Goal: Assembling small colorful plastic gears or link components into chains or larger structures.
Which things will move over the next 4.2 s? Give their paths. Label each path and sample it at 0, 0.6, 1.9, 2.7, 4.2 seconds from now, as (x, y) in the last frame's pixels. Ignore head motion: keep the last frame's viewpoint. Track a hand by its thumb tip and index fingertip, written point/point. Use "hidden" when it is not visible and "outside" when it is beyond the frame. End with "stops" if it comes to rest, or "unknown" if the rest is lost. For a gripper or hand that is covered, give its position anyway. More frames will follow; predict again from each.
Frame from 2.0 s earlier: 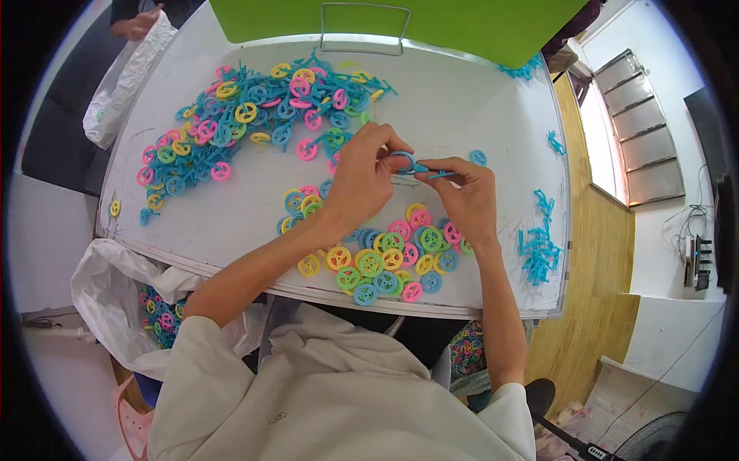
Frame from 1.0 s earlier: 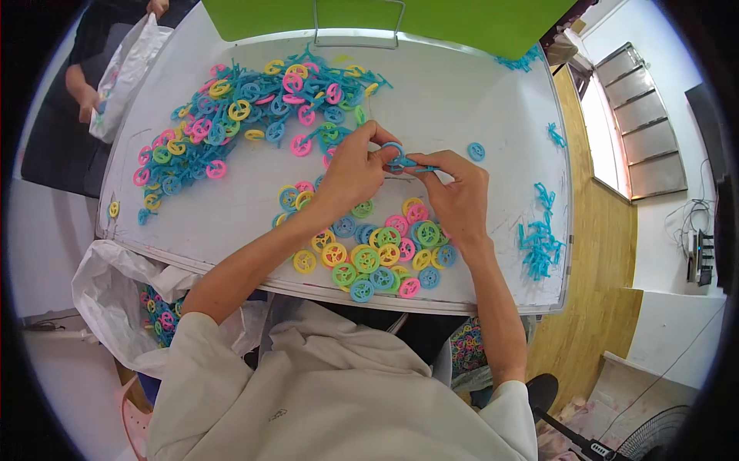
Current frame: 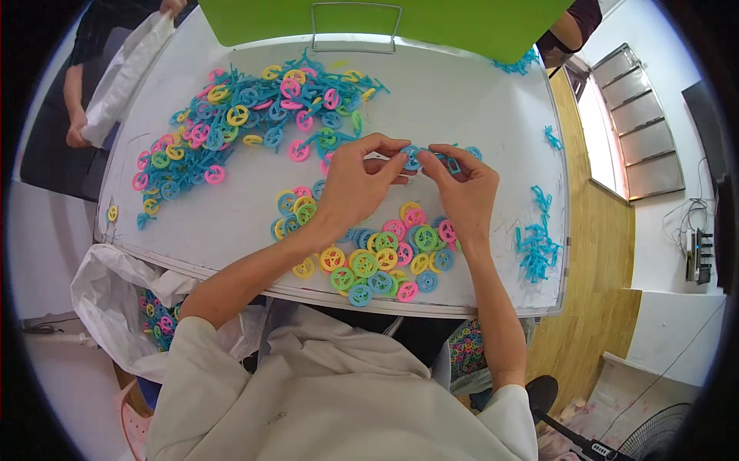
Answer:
blue plastic wheel: (411, 159) (408, 153) (518, 177) (428, 183) (416, 197)
teal plastic toy bicycle frame: (443, 163) (436, 147) (525, 158) (435, 164) (428, 171)
blue plastic wheel: (472, 153) (472, 153) (465, 151) (402, 156) (408, 152)
left hand: (405, 157)/(410, 146) (406, 159)/(405, 146) (466, 145)/(470, 136) (406, 150)/(407, 143) (402, 151)/(408, 138)
right hand: (424, 160)/(431, 149) (422, 162)/(428, 138) (539, 140)/(526, 131) (418, 169)/(416, 158) (425, 158)/(424, 153)

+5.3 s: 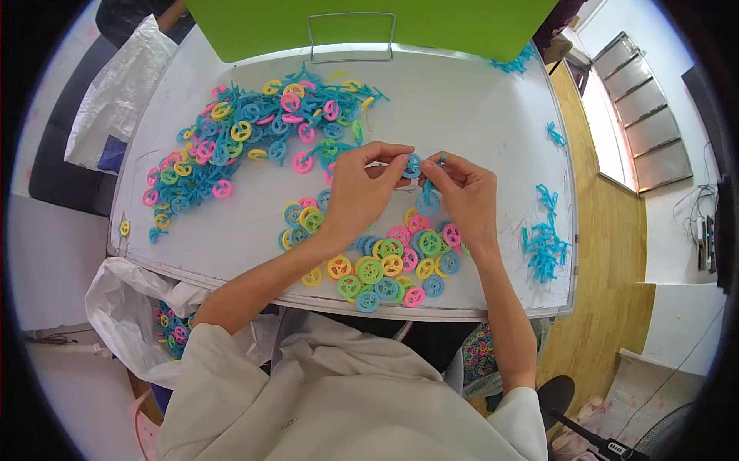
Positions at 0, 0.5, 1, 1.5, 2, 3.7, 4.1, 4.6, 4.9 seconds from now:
teal plastic toy bicycle frame: (431, 176) (427, 174) (259, 84) hidden hidden hidden hidden hidden hidden
blue plastic wheel: (411, 166) (401, 160) (250, 79) hidden hidden hidden hidden hidden hidden
teal plastic toy bicycle frame: hidden hidden hidden (554, 163) (452, 157) (431, 159) (429, 160) (433, 166) (433, 166)
left hand: (408, 159)/(412, 151) (418, 156)/(424, 151) (272, 71)/(271, 67) (333, 203)/(335, 191) (365, 204)/(365, 192) (398, 150)/(398, 151) (400, 147)/(403, 147) (405, 157)/(407, 156) (405, 159)/(408, 158)
right hand: (424, 167)/(422, 165) (425, 172)/(423, 160) (552, 193)/(558, 170) (561, 150)/(551, 139) (463, 148)/(448, 144) (420, 165)/(418, 159) (418, 169)/(425, 145) (422, 174)/(423, 156) (423, 171)/(423, 156)

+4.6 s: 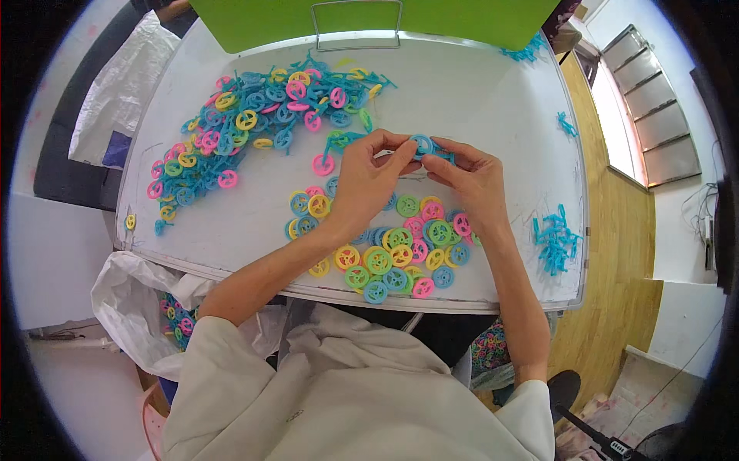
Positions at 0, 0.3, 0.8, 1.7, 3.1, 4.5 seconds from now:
blue plastic wheel: (420, 146) (421, 147) (419, 145) (401, 132) (467, 163) (431, 187)
teal plastic toy bicycle frame: (441, 154) (442, 154) (446, 149) (434, 133) (455, 146) (438, 160)
blue plastic wheel: (388, 202) (388, 202) (388, 202) (388, 202) (407, 150) (415, 143)
left hand: (412, 144)/(415, 144) (413, 146)/(415, 146) (416, 143)/(417, 132) (411, 140)/(407, 122) (411, 149)/(406, 145) (408, 142)/(416, 130)
right hand: (430, 162)/(430, 144) (431, 159)/(431, 144) (436, 160)/(437, 135) (454, 140)/(444, 130) (443, 148)/(440, 146) (430, 155)/(428, 143)

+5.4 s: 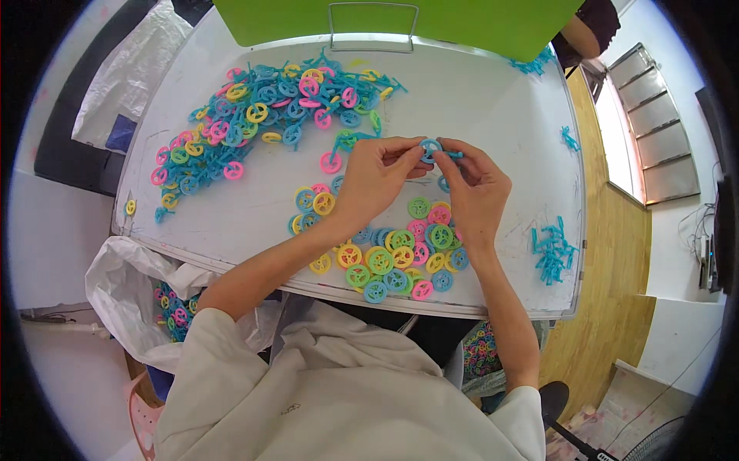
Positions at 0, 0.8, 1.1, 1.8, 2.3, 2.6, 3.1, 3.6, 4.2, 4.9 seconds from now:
blue plastic wheel: (446, 183) (421, 178) hidden hidden hidden hidden hidden hidden hidden hidden
teal plastic toy bicycle frame: (448, 157) (431, 145) (293, 49) hidden hidden hidden hidden hidden hidden hidden
blue plastic wheel: (430, 151) (390, 130) (280, 46) hidden hidden hidden hidden hidden hidden hidden
blue plastic wheel: hidden hidden hidden (345, 196) (420, 139) (411, 131) (420, 151) (407, 152) (417, 148) (421, 149)
teal plastic toy bicycle frame: hidden hidden hidden (529, 218) (447, 123) (450, 131) (450, 151) (436, 163) (446, 147) (442, 155)
left hand: (420, 148)/(428, 142) (406, 128)/(410, 116) (295, 47)/(287, 36) (340, 205)/(340, 186) (417, 141)/(419, 135) (410, 129)/(416, 124) (419, 144)/(419, 140) (410, 143)/(412, 148) (416, 144)/(418, 140) (413, 147)/(420, 138)
right hand: (439, 158)/(443, 143) (467, 161)/(479, 143) (552, 235)/(552, 210) (534, 200)/(532, 187) (457, 144)/(459, 145) (461, 149)/(470, 153) (440, 157)/(441, 149) (435, 167)/(434, 155) (437, 158)/(441, 138) (430, 162)/(435, 143)

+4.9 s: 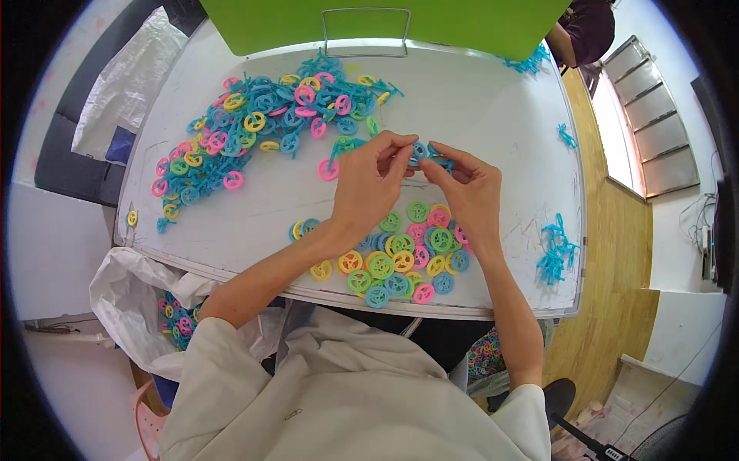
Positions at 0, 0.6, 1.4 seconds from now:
blue plastic wheel: (418, 153) (423, 149) (434, 161)
teal plastic toy bicycle frame: (439, 159) (447, 143) (453, 147)
right hand: (427, 166)/(432, 147) (462, 145)/(443, 148) (467, 139)/(452, 128)

